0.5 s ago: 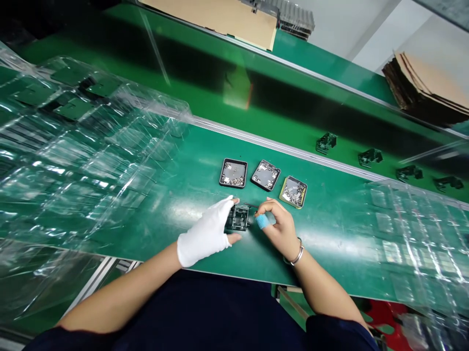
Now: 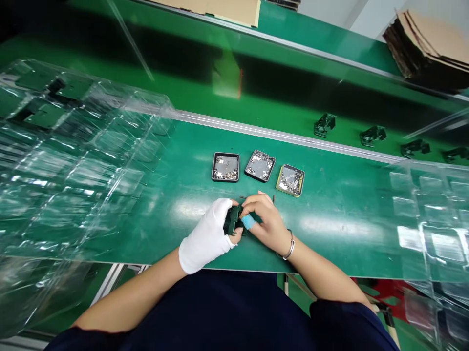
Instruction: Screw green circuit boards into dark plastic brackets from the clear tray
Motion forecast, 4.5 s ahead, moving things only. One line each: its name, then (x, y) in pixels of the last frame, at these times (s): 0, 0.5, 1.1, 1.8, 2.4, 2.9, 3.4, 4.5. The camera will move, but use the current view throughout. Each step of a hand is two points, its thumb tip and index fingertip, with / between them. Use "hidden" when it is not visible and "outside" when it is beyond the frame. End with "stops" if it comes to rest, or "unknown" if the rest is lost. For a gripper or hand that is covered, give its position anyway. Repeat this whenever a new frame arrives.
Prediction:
left hand: (237, 226)/(238, 206) (238, 228)/(240, 211) (236, 214)/(242, 206) (234, 216)/(232, 196) (225, 213)/(226, 193) (222, 210)/(225, 210) (229, 231)/(222, 247) (237, 224)/(239, 203)
right hand: (244, 216)/(242, 218) (247, 214)/(243, 216) (248, 218)/(243, 218) (264, 167)/(256, 165) (265, 169)/(254, 169) (251, 187)/(247, 190) (236, 237)/(236, 237) (252, 214)/(241, 210)

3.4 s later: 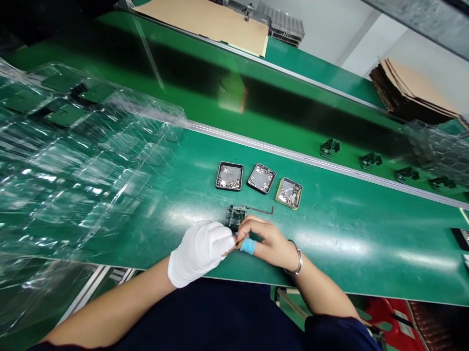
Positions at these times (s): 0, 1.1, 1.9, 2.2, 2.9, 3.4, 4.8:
dark green plastic bracket assembly: (235, 217) (237, 226) (233, 233) (235, 221) (227, 218) (228, 217) (232, 218)
black L-shaped hex key: (260, 211) (260, 211) (260, 211) (255, 210) (245, 210) (244, 210) (274, 208)
left hand: (232, 237)/(223, 253) (237, 232)/(241, 211) (230, 220)/(228, 229) (235, 223)/(234, 205) (222, 230)/(223, 209) (223, 229)/(223, 209) (227, 233)/(225, 207)
right hand: (239, 243)/(238, 244) (252, 223)/(242, 218) (244, 229)/(233, 226) (252, 215)/(246, 214) (257, 217)/(246, 213) (253, 222)/(243, 219) (247, 217)/(245, 217)

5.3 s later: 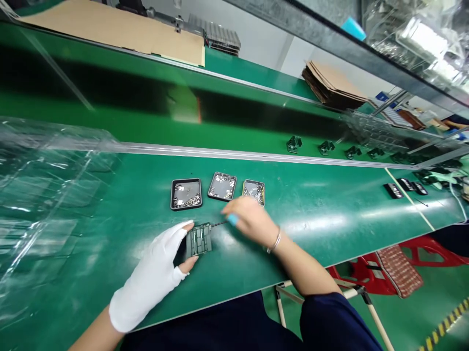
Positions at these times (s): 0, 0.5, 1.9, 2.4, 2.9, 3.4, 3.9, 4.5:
dark green plastic bracket assembly: (196, 241) (203, 242) (198, 246) (195, 243) (194, 246) (196, 241) (266, 146) (272, 142)
left hand: (196, 250)/(194, 224) (198, 253)/(195, 223) (198, 234)/(196, 240) (198, 233)/(205, 224) (200, 226)/(203, 222) (174, 218)/(172, 206) (191, 224)/(189, 219) (195, 223)/(198, 223)
right hand: (232, 217)/(224, 213) (259, 189)/(253, 188) (210, 233)/(207, 234) (211, 231)/(207, 232) (208, 231)/(206, 227) (205, 252)/(203, 223) (267, 139)/(268, 139) (273, 140)/(269, 137)

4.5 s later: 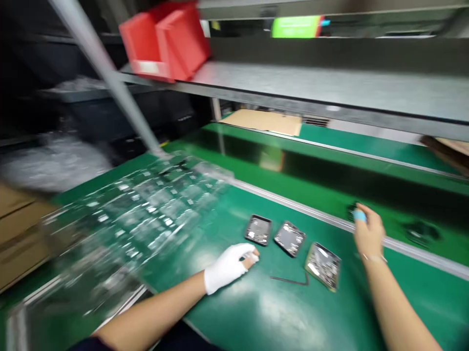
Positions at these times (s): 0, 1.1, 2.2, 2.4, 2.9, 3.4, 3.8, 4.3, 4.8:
dark green plastic bracket assembly: hidden (160, 176) (263, 297) (262, 298) (260, 273) (260, 273) (260, 273) (260, 280) (255, 282)
left hand: (255, 262)/(256, 263) (155, 185)/(153, 171) (251, 222)/(250, 223) (251, 221)/(251, 221) (253, 219)/(252, 224) (270, 286)/(261, 300) (268, 292)/(259, 299) (260, 296)/(265, 262) (259, 291)/(265, 265)
right hand: (356, 209)/(351, 205) (287, 277)/(279, 262) (279, 283)/(258, 270) (261, 305)/(253, 279) (270, 279)/(271, 253) (273, 309)/(262, 302) (268, 307)/(261, 302) (282, 271)/(280, 276) (270, 286)/(265, 286)

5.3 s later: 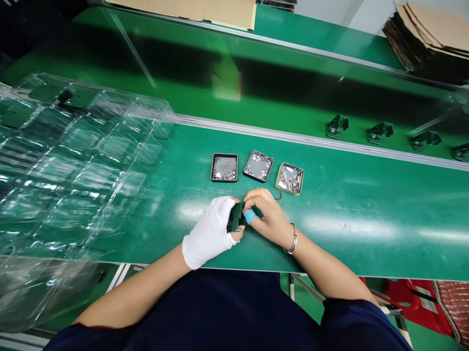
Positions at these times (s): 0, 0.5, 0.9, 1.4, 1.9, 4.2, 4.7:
dark green plastic bracket assembly: (236, 217) (236, 211) (241, 214) (233, 208) (234, 207) hidden (233, 211)
left hand: (241, 223)/(239, 205) (239, 207)/(245, 199) (243, 213)/(245, 199) (234, 212)/(231, 190) (225, 201)/(223, 184) (247, 219)/(248, 215) (237, 214)/(240, 192)
right hand: (249, 211)/(246, 213) (250, 211)/(247, 211) (252, 208)/(246, 206) (259, 167)/(250, 166) (254, 164)/(251, 167) (250, 222)/(251, 222) (251, 207)/(244, 208)

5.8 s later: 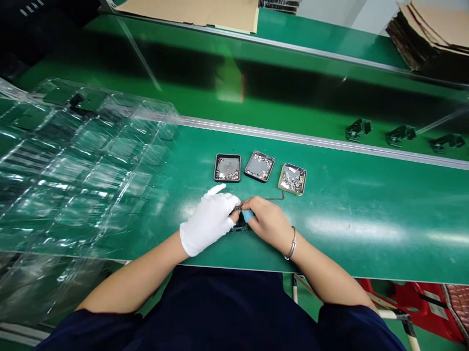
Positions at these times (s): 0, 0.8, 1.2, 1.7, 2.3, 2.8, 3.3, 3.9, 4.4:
dark green plastic bracket assembly: (239, 219) (229, 210) (227, 208) (227, 208) (226, 204) (230, 211) (242, 218) (242, 213) (240, 218)
black L-shaped hex key: (271, 199) (257, 198) (242, 202) (241, 201) (241, 193) (276, 198) stops
left hand: (237, 207)/(237, 213) (228, 220)/(226, 196) (224, 219)/(224, 198) (224, 220)/(223, 198) (226, 217)/(224, 197) (233, 219)/(232, 194) (240, 230)/(242, 202) (248, 217)/(240, 231) (237, 213)/(234, 218)
right hand: (252, 214)/(241, 211) (266, 200)/(258, 198) (253, 207)/(244, 206) (254, 209)/(244, 208) (249, 201)/(245, 200) (247, 214)/(240, 213) (296, 175)/(291, 174) (247, 219)/(244, 218) (250, 214)/(244, 215)

